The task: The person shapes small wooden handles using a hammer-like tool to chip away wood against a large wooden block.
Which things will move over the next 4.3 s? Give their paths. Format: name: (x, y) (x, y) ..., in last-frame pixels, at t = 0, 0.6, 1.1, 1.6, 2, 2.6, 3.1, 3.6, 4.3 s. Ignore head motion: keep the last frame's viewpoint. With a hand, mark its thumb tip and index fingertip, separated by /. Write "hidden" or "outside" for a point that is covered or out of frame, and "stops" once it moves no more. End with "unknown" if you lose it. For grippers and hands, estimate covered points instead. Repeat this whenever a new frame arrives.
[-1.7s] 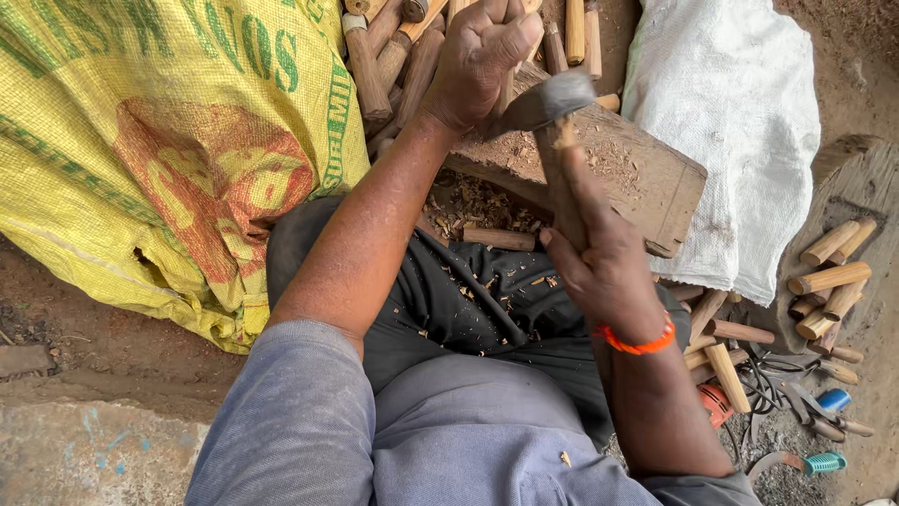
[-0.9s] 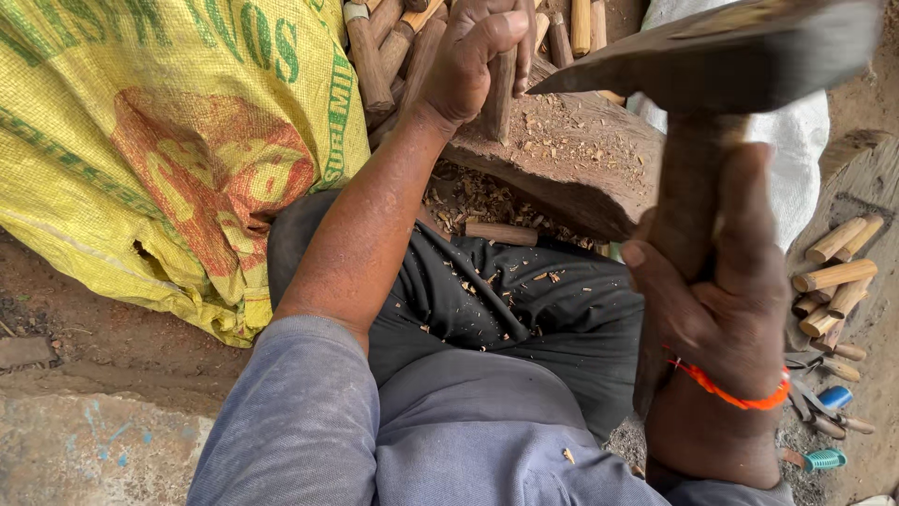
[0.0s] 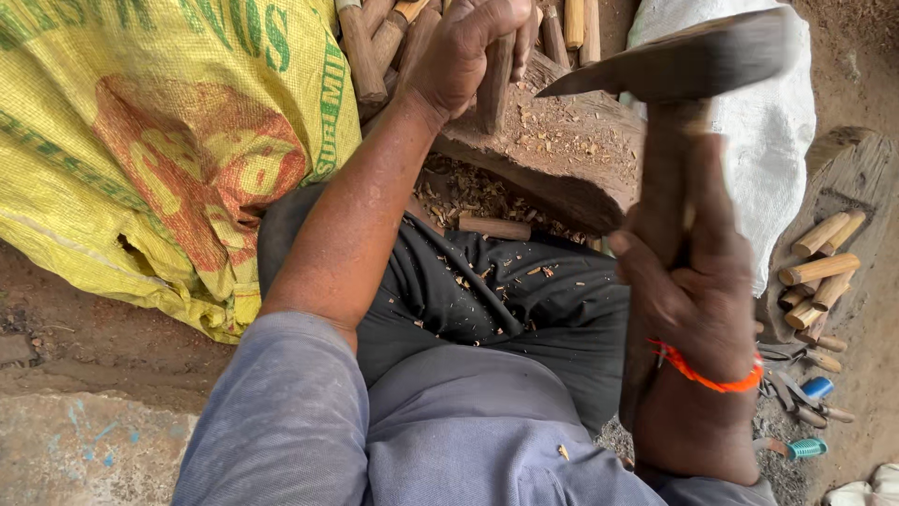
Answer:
adze with long wooden handle: (664, 190) (682, 197) (633, 195) (572, 179) (604, 189) (580, 171) (570, 173) (601, 173) (606, 190)
left hand: (521, 17)/(519, 50) (516, 17)/(518, 47) (510, 15)/(522, 33) (506, 7)/(514, 39) (513, 3)/(516, 35) outside/(531, 18) outside/(512, 30) outside/(509, 23) (522, 19)/(523, 37)
right hand: (613, 245)/(706, 152) (595, 246)/(668, 155) (576, 244)/(627, 149) (558, 238)/(598, 142) (568, 235)/(619, 143) (565, 228)/(604, 134) (557, 228)/(590, 134) (576, 233)/(623, 138) (576, 243)/(629, 157)

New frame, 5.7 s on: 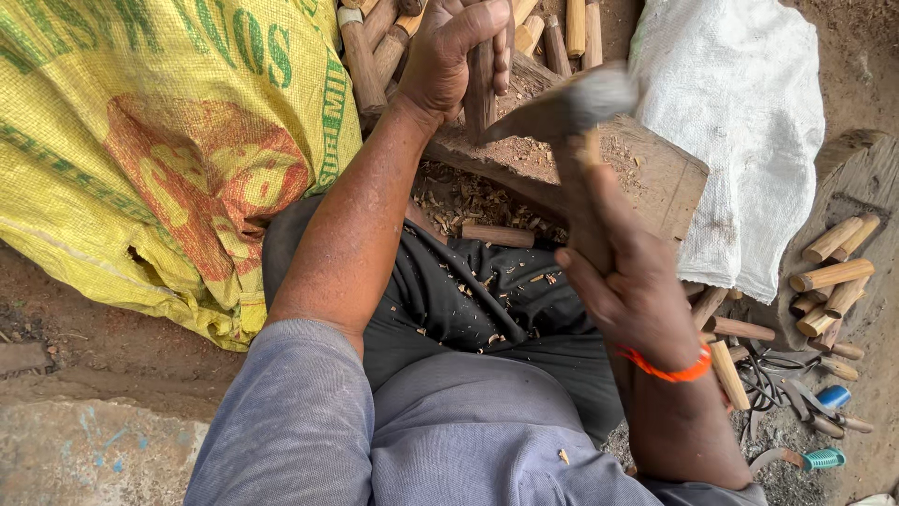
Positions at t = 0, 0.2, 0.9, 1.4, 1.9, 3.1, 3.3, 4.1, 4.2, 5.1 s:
adze with long wooden handle: (582, 197) (569, 185) (860, 272) (850, 263) (852, 232) (828, 226) (682, 161) (574, 163) (576, 172) (710, 184)
small dark wooden handle: (480, 77) (463, 64) (451, 60) (454, 62) (450, 57) (458, 59) (459, 57) (462, 61) (467, 71) (468, 68)
left hand: (496, 13)/(497, 41) outside outside outside outside outside outside outside outside outside
right hand: (570, 255)/(612, 168) (553, 246)/(585, 163) (662, 266)/(823, 178) (622, 263)/(722, 151) (661, 242)/(809, 134) (644, 265)/(780, 163) (621, 247)/(701, 156) (549, 225)/(590, 123) (561, 227)/(601, 128) (605, 234)/(686, 144)

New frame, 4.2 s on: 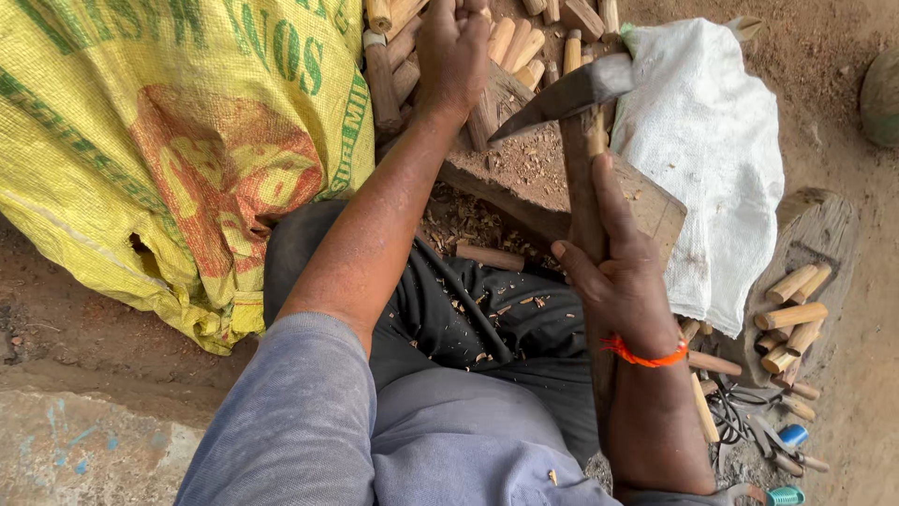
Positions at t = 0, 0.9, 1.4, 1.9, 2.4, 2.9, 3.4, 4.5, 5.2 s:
adze with long wooden handle: (584, 194) (711, 212) (586, 192) (567, 189) (556, 196) (614, 198) (558, 187) (553, 189) (646, 192)
small dark wooden handle: (478, 96) (479, 93) (472, 86) (471, 85) (472, 87) (472, 95) (476, 84) (456, 81) (461, 87)
left hand: (475, 13)/(477, 19) outside/(477, 23) outside (491, 2)/(488, 15) (497, 8)/(492, 10) (490, 10)/(471, 34) outside/(473, 17) outside outside/(479, 9)
right hand: (565, 246)/(612, 155) (611, 253)/(692, 174) (565, 244)/(615, 153) (556, 244)/(598, 153) (564, 254)/(614, 168) (567, 253)/(618, 169) (561, 242)/(604, 165) (540, 249)/(575, 160) (614, 270)/(691, 194)

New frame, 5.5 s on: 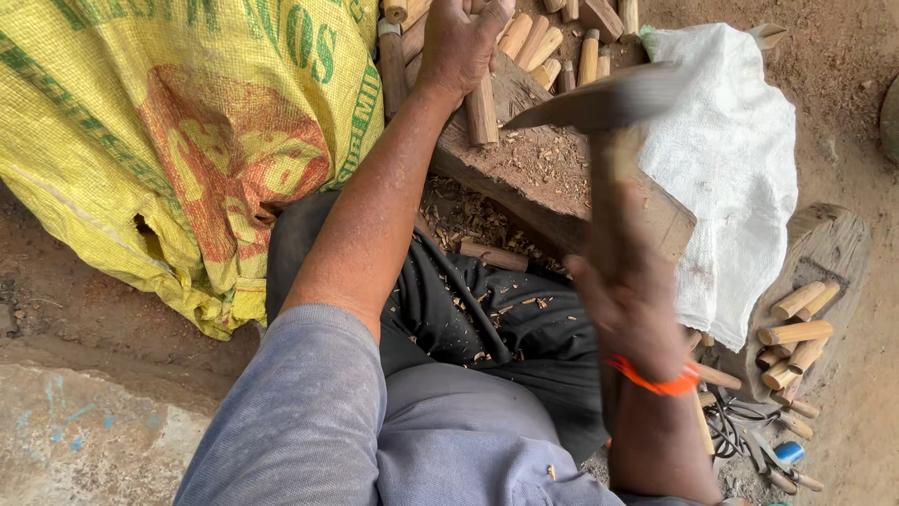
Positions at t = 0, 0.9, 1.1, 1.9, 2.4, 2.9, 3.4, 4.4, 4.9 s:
adze with long wooden handle: (614, 197) (752, 245) (582, 192) (716, 250) (706, 204) (667, 201) (579, 199) (828, 278) (822, 267)
left hand: (505, 4)/(497, 14) outside/(473, 18) (492, 3)/(475, 9) (490, 5)/(482, 13) outside outside/(505, 7) outside (509, 3)/(505, 15) (505, 2)/(503, 15)
right hand: (584, 272)/(620, 210) (633, 293)/(765, 247) (565, 248)/(608, 168) (620, 292)/(733, 222) (637, 275)/(754, 194) (621, 262)/(716, 174) (558, 242)/(603, 165) (623, 278)/(718, 195) (642, 281)/(756, 197)

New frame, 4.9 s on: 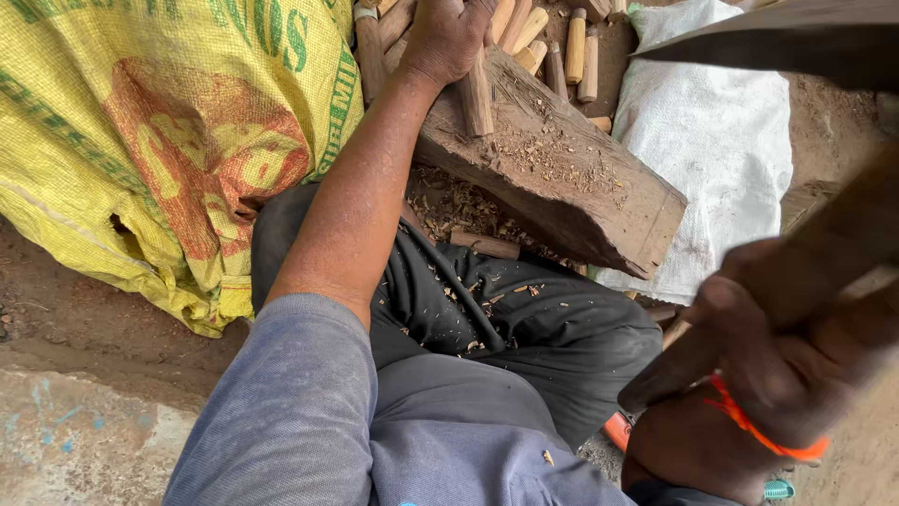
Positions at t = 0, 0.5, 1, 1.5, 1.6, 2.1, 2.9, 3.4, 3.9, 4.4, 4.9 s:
adze with long wooden handle: (822, 253) (750, 236) (731, 220) (578, 202) (636, 215) (627, 212) (613, 207) (621, 281) (627, 250) (676, 298) (848, 404)
small dark wooden handle: (473, 79) (477, 83) (481, 86) (484, 84) (483, 91) (482, 89) (496, 84) (502, 204) (496, 154) (552, 77) (549, 80)
left hand: outside/(493, 3) outside outside outside (527, 4)/(489, 31) (519, 3)/outside outside (510, 167)/(485, 141) (462, 68)/(486, 58) (557, 83)/(536, 48) (543, 88)/(546, 46)
right hand: (637, 272)/(753, 182) (630, 276)/(759, 200) (637, 284)/(773, 210) (559, 255)/(601, 176) (595, 269)/(669, 187) (589, 259)/(654, 171) (575, 255)/(618, 167) (597, 302)/(620, 254) (621, 277)/(635, 214) (632, 321)/(737, 235) (862, 353)/outside

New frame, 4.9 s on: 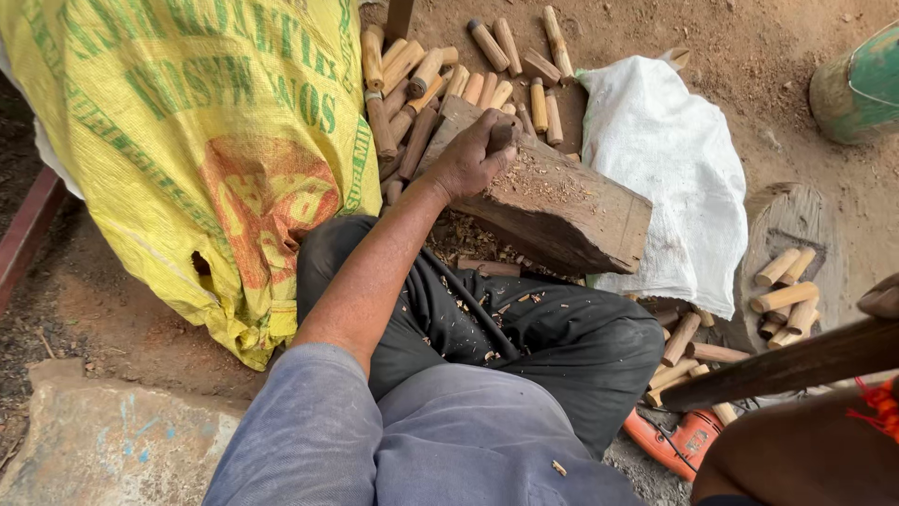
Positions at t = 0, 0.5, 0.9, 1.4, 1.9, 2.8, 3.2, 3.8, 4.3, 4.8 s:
adze with long wooden handle: (829, 358) (615, 162) (582, 173) (563, 207) (541, 239) (543, 244) (551, 251) (472, 247) (536, 259) (525, 257)
small dark wooden handle: (500, 141) (497, 134) (496, 127) (497, 136) (434, 165) (495, 198) stops
left hand: (513, 152)/(509, 122) (507, 148)/(501, 98) (509, 144)/(502, 101) (513, 154)/(510, 129) (426, 131)/(400, 109) (528, 384)/(522, 354) (459, 304)/(448, 267) outside (478, 262)/(487, 253) (471, 277)/(474, 264)
right hand: (823, 309)/(860, 296) (596, 217)/(629, 116) (574, 226)/(592, 134) (551, 241)/(583, 161) (529, 267)/(550, 211) (532, 271)/(558, 227) (561, 282)/(559, 256) (488, 286)/(485, 247) (550, 279)/(549, 255) (553, 267)/(544, 247)

